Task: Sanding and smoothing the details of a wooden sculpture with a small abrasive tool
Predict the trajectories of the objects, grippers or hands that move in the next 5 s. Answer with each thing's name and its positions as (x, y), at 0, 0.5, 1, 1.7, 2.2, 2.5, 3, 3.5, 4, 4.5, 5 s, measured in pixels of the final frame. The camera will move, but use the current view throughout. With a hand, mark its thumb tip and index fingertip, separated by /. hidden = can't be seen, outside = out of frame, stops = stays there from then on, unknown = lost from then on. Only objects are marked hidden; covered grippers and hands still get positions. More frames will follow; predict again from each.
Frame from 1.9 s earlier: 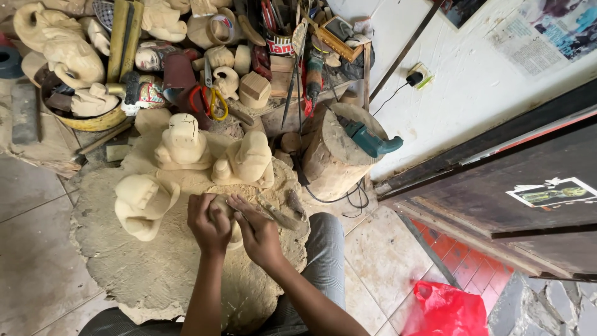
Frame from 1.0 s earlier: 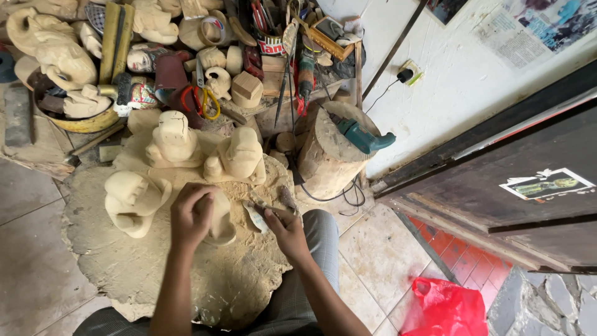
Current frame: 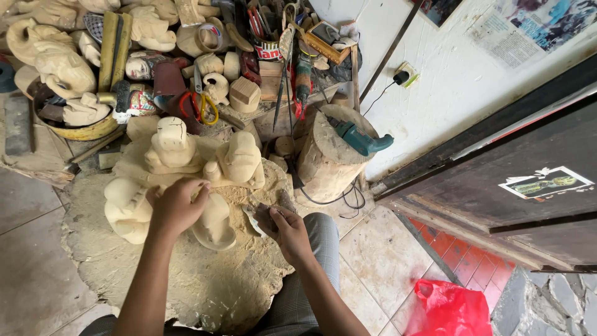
left hand: (212, 183)/(209, 182) (204, 196)/(198, 177) (201, 200)/(190, 172) (203, 202)/(195, 171) (203, 199)/(200, 169) (202, 197)/(202, 170) (203, 198)/(206, 170) stops
right hand: (271, 210)/(263, 206) (208, 194)/(202, 193) (210, 195)/(202, 194) (216, 197)/(207, 192) (222, 200)/(212, 193) (215, 192)/(206, 194) (213, 192)/(210, 199) (213, 193)/(207, 197) (212, 189)/(209, 197) (213, 189)/(207, 200) (216, 197)/(209, 185)

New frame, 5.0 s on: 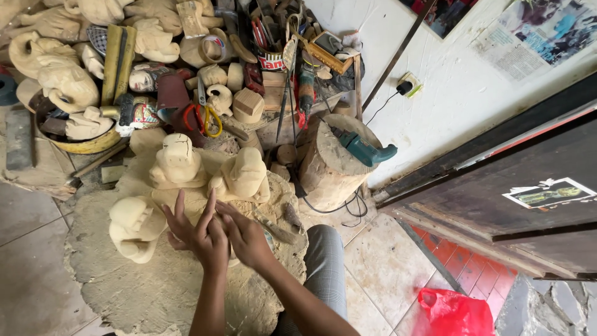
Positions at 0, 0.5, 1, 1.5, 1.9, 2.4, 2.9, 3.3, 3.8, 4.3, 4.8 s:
right hand: (225, 219)/(217, 205) (233, 224)/(221, 210) (221, 213)/(214, 210) (218, 206)/(207, 209) (230, 220)/(222, 206) (230, 218)/(220, 208) (232, 218)/(219, 207) (230, 217)/(217, 206) stops

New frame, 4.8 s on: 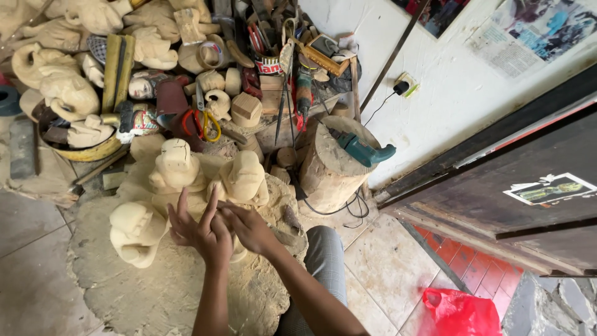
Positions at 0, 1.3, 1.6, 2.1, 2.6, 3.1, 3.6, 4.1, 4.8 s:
right hand: (225, 214)/(216, 212) (221, 211)/(212, 211) (222, 216)/(212, 211) (223, 212)/(215, 207) (223, 210)/(216, 202) (224, 213)/(216, 203) (231, 221)/(223, 205) (234, 225)/(225, 208) (227, 214)/(221, 215)

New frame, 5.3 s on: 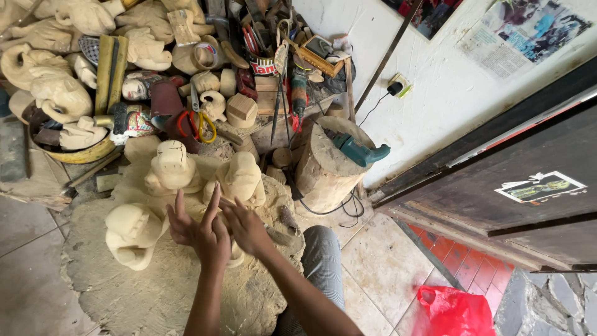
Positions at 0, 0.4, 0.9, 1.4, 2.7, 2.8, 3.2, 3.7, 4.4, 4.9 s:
small pale wooden figurine: (230, 241) (228, 240) (230, 242) (230, 241) (224, 250) (224, 250) (220, 245) (216, 241) (226, 243) (224, 243)
dark brown piece of sandpaper: hidden hidden hidden hidden (268, 246) (269, 245) (269, 248) (267, 251) (263, 238) (236, 235)
left hand: (212, 219)/(220, 189) (213, 221)/(213, 189) (209, 223)/(216, 187) (209, 220)/(216, 187) (229, 224)/(220, 197) (239, 233)/(221, 203) (203, 215)/(216, 211) (190, 207)/(211, 204) (213, 227)/(218, 219) (223, 230)/(216, 223)
right hand: (227, 213)/(218, 207) (232, 231)/(226, 212) (231, 219)/(220, 206) (225, 214)/(215, 206) (275, 238)/(266, 240) (277, 238)/(264, 237) (274, 238)/(264, 239) (270, 243)/(267, 246) (260, 239)/(262, 235) (236, 237)/(231, 228)

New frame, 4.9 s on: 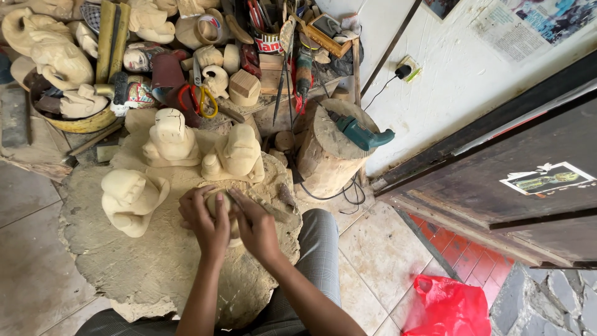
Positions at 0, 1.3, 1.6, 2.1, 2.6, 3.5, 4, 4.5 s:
small pale wooden figurine: (221, 211) (228, 200) (228, 200) (232, 204) (226, 208) (220, 196) stops
dark brown piece of sandpaper: (232, 202) (240, 198) (237, 195) (257, 196) (235, 183) (235, 185) (231, 180) (229, 179)
left hand: (220, 197)/(213, 190) (220, 194)/(226, 183) (219, 193)/(225, 181) (217, 193)/(222, 182) (210, 202)/(205, 190) (220, 198)/(222, 161) stops
right hand: (232, 203)/(228, 195) (241, 207)/(238, 186) (239, 200)/(235, 182) (267, 205)/(258, 200) (238, 186)/(232, 185) (233, 191)/(225, 182) (234, 184)/(223, 175) (235, 185)/(223, 177)

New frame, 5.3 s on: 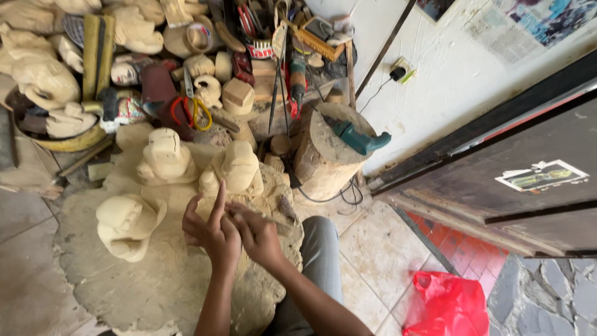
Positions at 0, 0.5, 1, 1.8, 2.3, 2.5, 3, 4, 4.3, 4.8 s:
small pale wooden figurine: (222, 226) (223, 224) (217, 221) (226, 223) (228, 225) (232, 226) (227, 225) (211, 240) (207, 241) (205, 239)
dark brown piece of sandpaper: (232, 209) (232, 202) (229, 205) (231, 204) (233, 203) (245, 216) (243, 211) (234, 223) (226, 221) (226, 207)
left hand: (217, 220)/(224, 184) (217, 220)/(222, 182) (218, 219)/(225, 180) (218, 216)/(231, 183) (216, 218)/(229, 183) (215, 214)/(226, 178) (216, 207)/(226, 170) (196, 223)/(207, 219) (207, 216)/(215, 216) (216, 213)/(219, 214)
right hand: (231, 214)/(225, 211) (233, 207)/(224, 205) (230, 205)/(219, 201) (237, 201)/(224, 202) (240, 208)/(230, 217) (248, 223)/(242, 223) (247, 211)/(238, 213) (240, 221)/(234, 214) (231, 231)/(225, 211) (231, 213)/(221, 199)

